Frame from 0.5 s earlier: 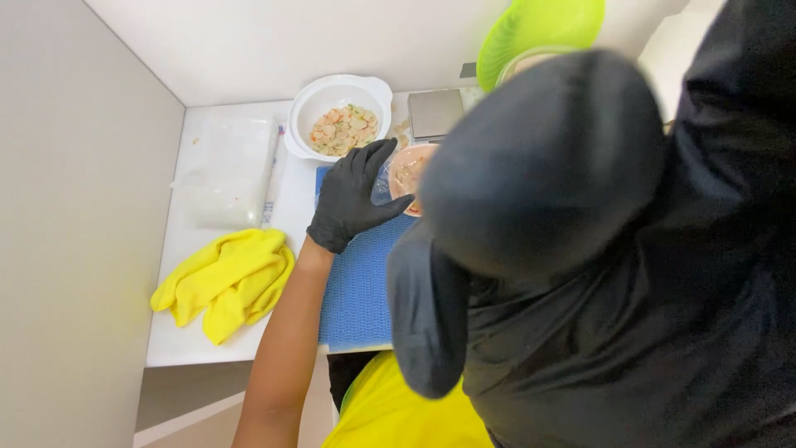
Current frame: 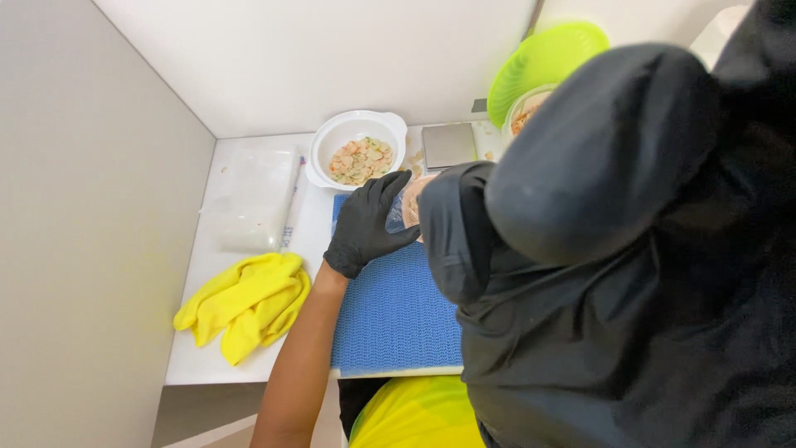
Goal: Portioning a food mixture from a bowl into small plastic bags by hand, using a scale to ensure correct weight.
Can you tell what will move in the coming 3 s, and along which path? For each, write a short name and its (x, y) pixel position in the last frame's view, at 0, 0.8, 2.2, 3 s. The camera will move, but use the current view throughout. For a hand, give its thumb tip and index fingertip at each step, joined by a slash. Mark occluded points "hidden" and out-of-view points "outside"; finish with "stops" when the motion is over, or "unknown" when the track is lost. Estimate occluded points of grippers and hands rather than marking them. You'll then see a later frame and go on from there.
right hand: (445, 164)/(451, 146) (440, 222)/(441, 206) (440, 214)/(444, 210) (449, 189)/(442, 182)

